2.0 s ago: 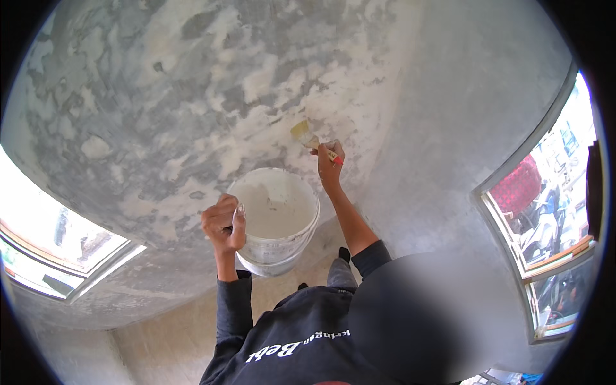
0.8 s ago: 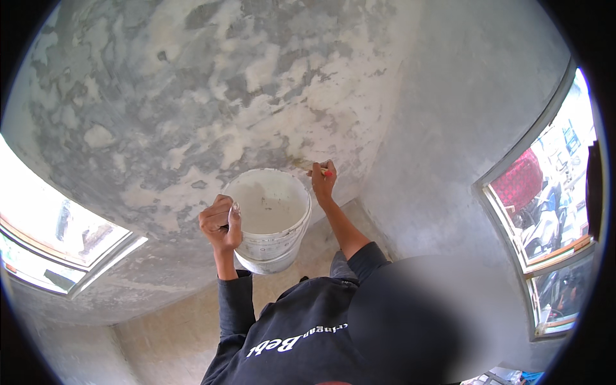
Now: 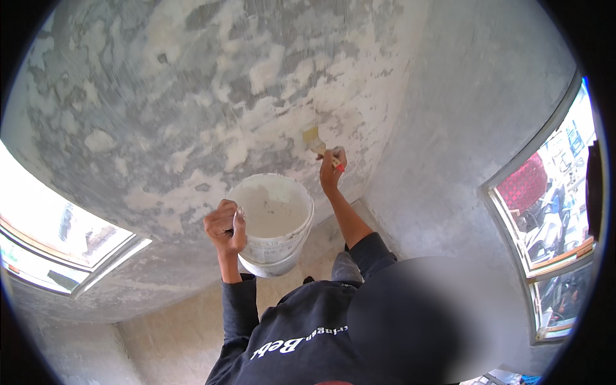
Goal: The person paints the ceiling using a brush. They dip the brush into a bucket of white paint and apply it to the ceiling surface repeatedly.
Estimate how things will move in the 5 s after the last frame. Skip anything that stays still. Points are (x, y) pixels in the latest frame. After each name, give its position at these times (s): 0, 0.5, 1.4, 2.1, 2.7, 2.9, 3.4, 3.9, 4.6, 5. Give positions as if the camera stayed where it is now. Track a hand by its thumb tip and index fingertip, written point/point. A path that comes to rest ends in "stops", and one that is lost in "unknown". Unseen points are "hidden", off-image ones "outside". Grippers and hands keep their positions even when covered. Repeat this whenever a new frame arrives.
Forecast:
white paint bucket: (272, 221) (279, 222) (284, 224) (278, 226) (289, 225) (291, 225) (292, 223) (297, 223) stops
paintbrush with red-tipped wooden handle: (321, 149) (324, 153) (327, 175) (330, 133) (334, 149) (336, 118) (337, 140) (338, 135) (342, 138) (335, 95)
left hand: (238, 210)/(235, 226) (247, 210)/(243, 225) (260, 211)/(253, 225) (254, 218)/(249, 231) (264, 214)/(258, 227) stops
right hand: (328, 150)/(329, 156) (328, 149)/(330, 156) (330, 169)/(332, 175) (339, 135)/(337, 139) (341, 144)/(341, 148) (343, 112)/(342, 116) (342, 139)/(342, 142) (343, 128)/(341, 130) (347, 136)/(347, 138) (338, 84)/(339, 87)

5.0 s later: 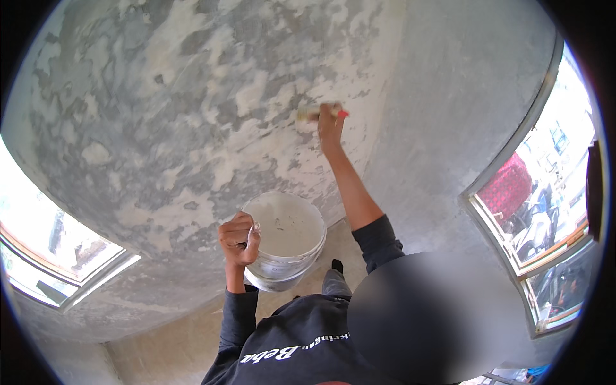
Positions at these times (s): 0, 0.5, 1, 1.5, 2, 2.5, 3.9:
white paint bucket: (284, 238) (278, 243) (289, 244) (272, 250) (278, 261) (302, 276) (415, 311)
paintbrush with red-tipped wooden handle: (320, 116) (321, 110) (315, 136) (306, 96) (318, 217) (322, 265) (385, 305)
left hand: (256, 227)/(251, 241) (253, 232)/(243, 248) (264, 235)/(258, 246) (245, 245)/(242, 256) (257, 249)/(250, 262) (297, 267)/(282, 275) (404, 327)/(395, 334)
right hand: (322, 105)/(323, 108) (324, 113)/(323, 118) (313, 132)/(315, 137) (310, 99)/(308, 99) (324, 210)/(322, 215) (324, 257)/(321, 264) (386, 304)/(385, 310)

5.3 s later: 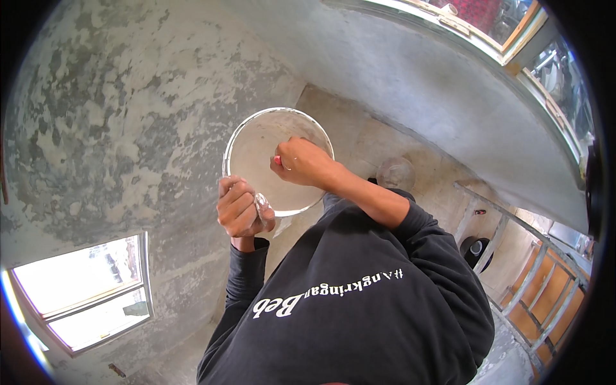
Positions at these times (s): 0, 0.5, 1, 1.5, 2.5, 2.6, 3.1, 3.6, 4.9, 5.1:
white paint bucket: (277, 164) (274, 168) (272, 169) (273, 167) (265, 163) (265, 163) (253, 166) (224, 154) (125, 133) (126, 128)
paintbrush with red-tipped wooden handle: (276, 161) (270, 158) (253, 166) (291, 141) (287, 127) (288, 126) (280, 130) (256, 104) (72, 26) (98, 30)
left hand: (268, 198)/(255, 207) (260, 201)/(252, 210) (262, 201)/(251, 213) (284, 196)/(269, 213) (261, 191)/(248, 207) (258, 190)/(248, 205) (246, 183)/(234, 202) (210, 169)/(205, 189) (117, 155)/(118, 164) (116, 150)/(119, 160)
right hand: (277, 161)/(290, 165) (269, 160)/(283, 165) (249, 170)/(259, 170) (289, 120)/(297, 138) (308, 95)/(297, 114) (308, 95)/(298, 114) (296, 106)/(288, 122) (281, 83)/(268, 95) (75, 18)/(76, 23) (105, 20)/(103, 26)

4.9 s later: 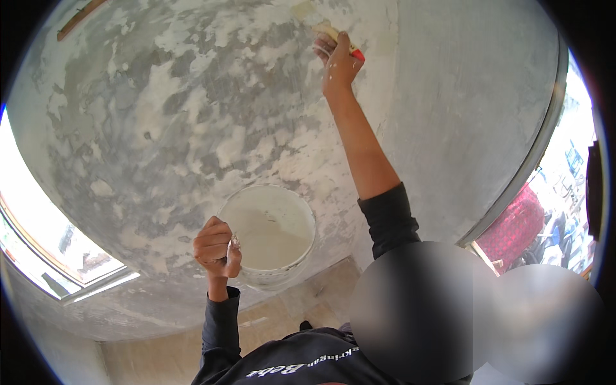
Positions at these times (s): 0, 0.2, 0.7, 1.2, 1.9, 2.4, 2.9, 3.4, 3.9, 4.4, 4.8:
white paint bucket: (268, 236) (268, 229) (276, 233) (279, 255) (289, 257) (288, 258) (289, 260) (285, 261) (287, 265) (293, 264) (297, 264)
paintbrush with red-tipped wooden handle: (325, 31) (323, 76) (327, 180) (315, 214) (297, 254) (292, 260) (292, 260) (299, 247) (302, 252) (293, 250) (295, 254)
left hand: (235, 244)/(225, 253) (236, 235)/(227, 246) (247, 232)/(242, 245) (263, 254)/(251, 262) (278, 265)/(265, 272) (279, 270)/(268, 277) (281, 272)/(267, 280) (275, 270)/(261, 279) (279, 273)/(265, 281) (288, 277)/(275, 283) (295, 277)/(282, 282)
right hand: (342, 33)/(328, 35) (342, 80)/(329, 79) (339, 187)/(331, 183) (327, 204)/(319, 211) (293, 257)/(305, 259) (291, 265)/(299, 266) (288, 263)/(301, 265) (295, 249)/(310, 251) (296, 246)/(311, 251) (291, 254)/(299, 253) (294, 256)/(302, 256)

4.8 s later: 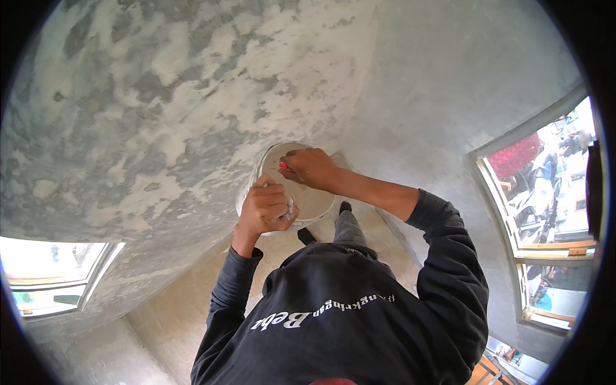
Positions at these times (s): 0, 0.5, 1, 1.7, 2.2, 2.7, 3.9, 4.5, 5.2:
white paint bucket: (291, 186) (276, 195) (277, 187) (315, 175) (329, 179) (318, 170) (277, 150) (285, 158) (269, 137)
paintbrush with red-tipped wooden handle: (284, 168) (295, 188) (292, 182) (334, 160) (347, 165) (342, 141) (320, 108) (314, 111) outside
left hand: (291, 203)/(276, 214) (253, 196)/(247, 200) (255, 198)/(246, 199) (291, 177)/(279, 182) (302, 169)/(288, 174) (294, 172)/(280, 177) (249, 161)/(230, 172) (269, 162)/(247, 174) (230, 152)/(219, 161)
right hand: (283, 172)/(293, 169) (298, 195)/(295, 187) (281, 165)/(291, 177) (332, 127)/(334, 145) (340, 135)/(341, 156) (368, 106)/(357, 124) (337, 90)/(344, 98) (317, 103)/(330, 105) outside

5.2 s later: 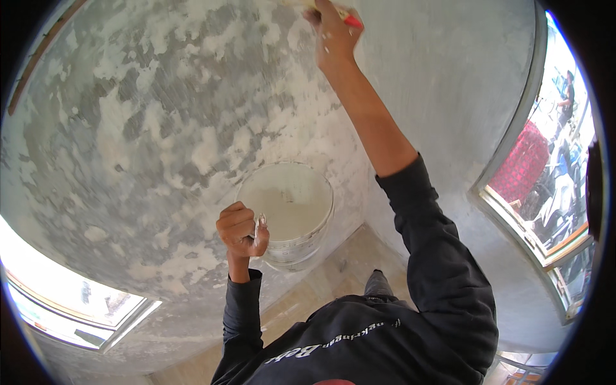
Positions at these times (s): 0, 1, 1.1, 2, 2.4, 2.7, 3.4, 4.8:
white paint bucket: (286, 212) (291, 210) (290, 210) (294, 213) (292, 214) (289, 217) (277, 225) (275, 238)
paintbrush with red-tipped wooden handle: (318, 7) (317, 95) (309, 70) (327, 138) (296, 81) (294, 46) (311, 141) (306, 139)
left hand: (257, 223)/(250, 230) (267, 214)/(251, 227) (263, 215)/(256, 224) (270, 212)/(256, 225) (267, 212)/(256, 223) (266, 212)/(256, 222) (255, 224)/(243, 235) (253, 235)/(247, 245)
right hand: (318, 2)/(328, 6) (320, 86)/(328, 91) (309, 58)/(318, 62) (335, 133)/(328, 134) (295, 68)/(294, 73) (302, 37)/(296, 45) (313, 136)/(308, 138) (317, 140)/(310, 138)

